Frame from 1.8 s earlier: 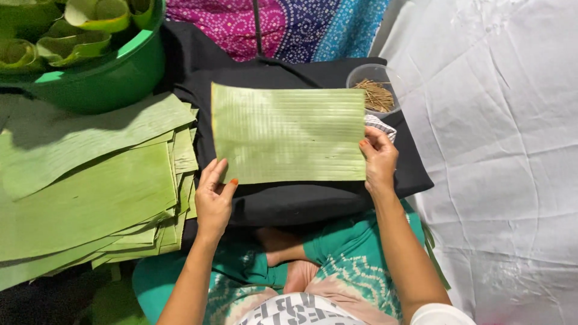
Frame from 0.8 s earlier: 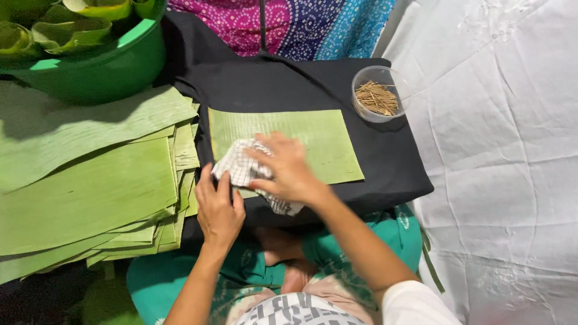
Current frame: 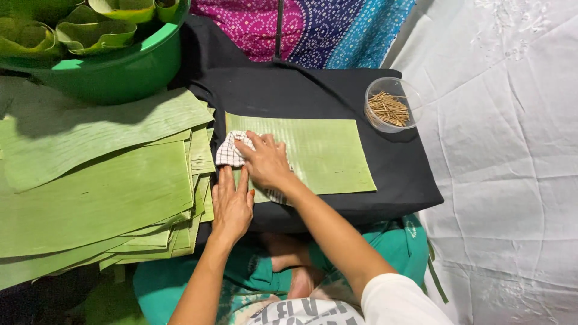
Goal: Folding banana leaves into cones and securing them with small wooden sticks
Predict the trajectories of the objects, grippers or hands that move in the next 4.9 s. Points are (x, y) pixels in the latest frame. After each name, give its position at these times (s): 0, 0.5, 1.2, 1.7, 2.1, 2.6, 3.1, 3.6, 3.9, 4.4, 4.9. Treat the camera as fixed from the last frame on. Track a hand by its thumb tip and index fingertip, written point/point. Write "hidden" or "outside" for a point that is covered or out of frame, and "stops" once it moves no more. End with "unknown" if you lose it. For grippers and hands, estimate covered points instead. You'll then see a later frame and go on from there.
banana leaf piece: (296, 157) (302, 155) (318, 128) (300, 167) (300, 167) (296, 160) (346, 143) (300, 181) stops
white checked cloth: (238, 153) (365, 166) (379, 190) (277, 174) (278, 163) (422, 203) stops
left hand: (252, 193)/(245, 170) (249, 154)/(231, 137) (302, 181)/(317, 178) (274, 217)/(286, 211) (272, 219)/(282, 212) (276, 197)/(287, 192) (270, 196)/(255, 147) (270, 169)/(261, 151) (277, 155)/(276, 145) (273, 155)/(284, 154) (275, 154)/(279, 151)
right hand: (247, 159)/(234, 143) (373, 164)/(361, 146) (380, 159)/(373, 147) (282, 179)/(265, 172) (287, 168)/(271, 159) (348, 250)/(321, 176) (417, 132)/(421, 133) (353, 156)/(357, 135) (328, 172)/(333, 152) (355, 123)/(329, 147) (325, 153)/(323, 149)

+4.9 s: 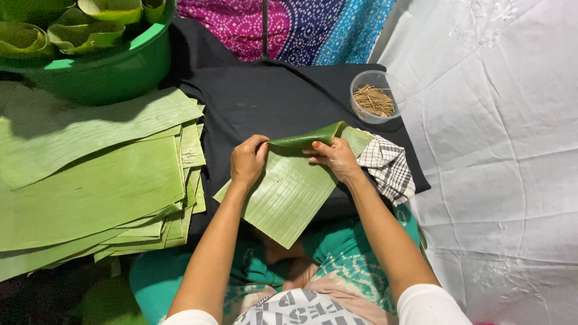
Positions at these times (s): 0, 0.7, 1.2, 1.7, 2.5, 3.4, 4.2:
banana leaf piece: (291, 176) (287, 179) (301, 160) (310, 175) (312, 183) (307, 190) (303, 170)
left hand: (265, 146)/(269, 142) (265, 145)/(265, 141) (265, 145)/(263, 133) (256, 158)/(264, 144) (257, 189)/(266, 169) (286, 256)/(305, 213) (304, 216)/(295, 210)
right hand: (314, 143)/(312, 140) (323, 155)/(316, 155) (351, 140)/(337, 141) (326, 164)/(321, 150) (345, 164)/(324, 158) (329, 145)/(317, 153) (329, 151)/(316, 147)

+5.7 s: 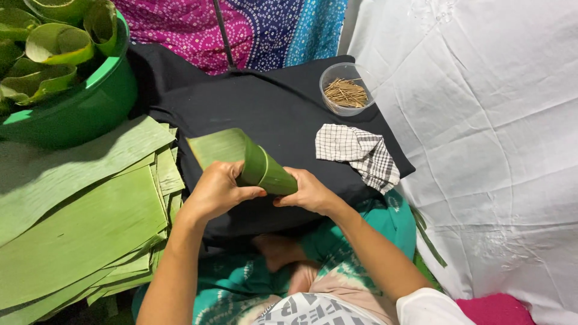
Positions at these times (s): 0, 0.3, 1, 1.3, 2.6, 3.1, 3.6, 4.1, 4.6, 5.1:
banana leaf piece: (251, 164) (246, 154) (260, 124) (251, 119) (248, 130) stops
left hand: (262, 197)/(258, 183) (258, 177)/(256, 167) (268, 139)/(210, 101) (285, 149)/(259, 134) (251, 145)/(249, 141) stops
right hand: (272, 208)/(268, 187) (282, 188)/(277, 172) (275, 166)/(283, 161) (264, 168)/(268, 160) (333, 96)/(328, 94) (329, 109)/(331, 108) (334, 106)/(335, 104) (326, 109)/(329, 109) (325, 111)/(330, 109) (344, 99)/(344, 101)

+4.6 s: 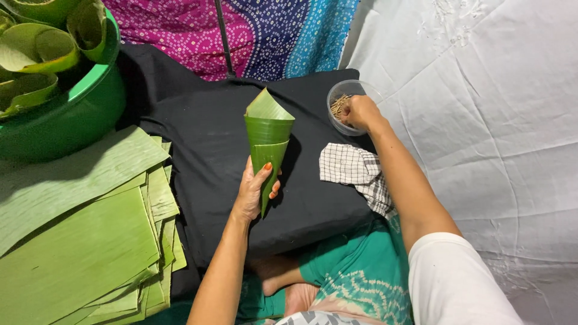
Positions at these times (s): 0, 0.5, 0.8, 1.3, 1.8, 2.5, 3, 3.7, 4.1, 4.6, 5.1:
banana leaf piece: (268, 146) (270, 146) (269, 145) (270, 145) (268, 147) (269, 146) (268, 147) (268, 145) (272, 144) (294, 154) (302, 160)
small wooden stick: hidden hidden hidden hidden hidden hidden (350, 116) (283, 159) (286, 172) (296, 187) (303, 188)
left hand: (271, 163)/(267, 155) (272, 161)/(268, 155) (272, 162)/(269, 156) (273, 163)/(269, 156) (273, 163)/(268, 156) (273, 163)/(269, 157) (272, 163)/(269, 158) (267, 159)/(267, 154) (271, 169)/(263, 150) (290, 187)/(279, 160) (285, 182)/(297, 177)
right hand: (340, 121)/(346, 120) (362, 110)/(361, 113) (362, 113)/(362, 110) (371, 107)/(366, 111) (349, 111)/(348, 114) (348, 129)/(349, 127) (350, 119)/(348, 113) (291, 164)/(285, 155) (290, 179)/(289, 174) (298, 187)/(298, 187) (305, 191)/(305, 187)

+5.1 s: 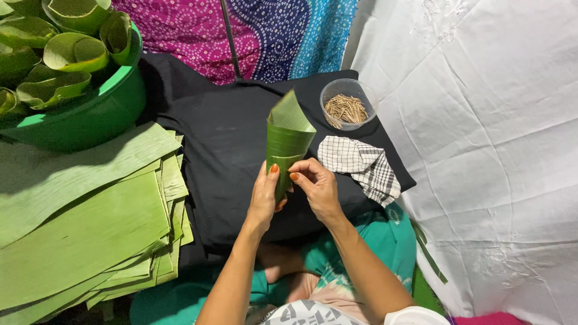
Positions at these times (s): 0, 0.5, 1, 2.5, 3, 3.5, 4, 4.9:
banana leaf piece: (287, 146) (289, 145) (290, 147) (276, 166) (276, 168) (249, 171) (259, 165) (296, 202)
white checked cloth: (361, 164) (361, 164) (361, 164) (361, 164) (361, 164) (336, 150) (304, 114) (355, 163)
left hand: (271, 164)/(285, 162) (274, 163)/(287, 158) (274, 167)/(287, 163) (258, 205)/(248, 171) (267, 203)/(269, 183) (252, 183)/(246, 167) (255, 207)/(246, 168) (265, 236)/(267, 187)
right hand: (290, 173)/(290, 170) (288, 173)/(289, 171) (288, 174)/(288, 173) (335, 145)/(305, 133) (301, 171)/(309, 135) (348, 152)/(334, 145) (314, 132)/(295, 130) (291, 182)/(281, 184)

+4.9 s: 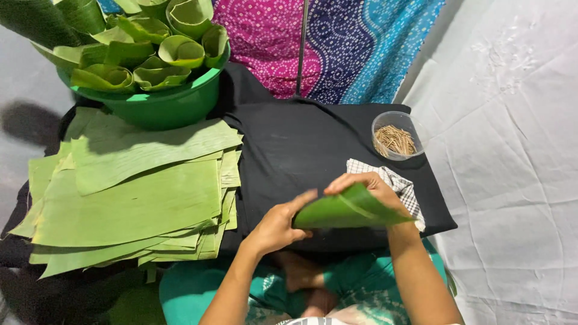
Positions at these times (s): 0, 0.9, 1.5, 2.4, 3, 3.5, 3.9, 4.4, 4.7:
banana leaf piece: (348, 209) (326, 178) (298, 104) (188, 36) (198, 44) (184, 45) stops
left hand: (308, 238)/(317, 192) (271, 198)/(285, 174) (235, 113)/(233, 90) (161, 56)/(165, 49) (156, 90)/(152, 77) (173, 86)/(170, 83) (152, 92)/(138, 60) (149, 109)/(111, 110) (140, 118)/(129, 109)
right hand: (344, 191)/(333, 190) (350, 178)/(346, 171) (321, 95)/(320, 80) (210, 47)/(202, 33) (229, 34)/(225, 41) (220, 61)/(229, 41) (211, 95)/(207, 72) (258, 167)/(253, 153) (271, 191)/(265, 182)

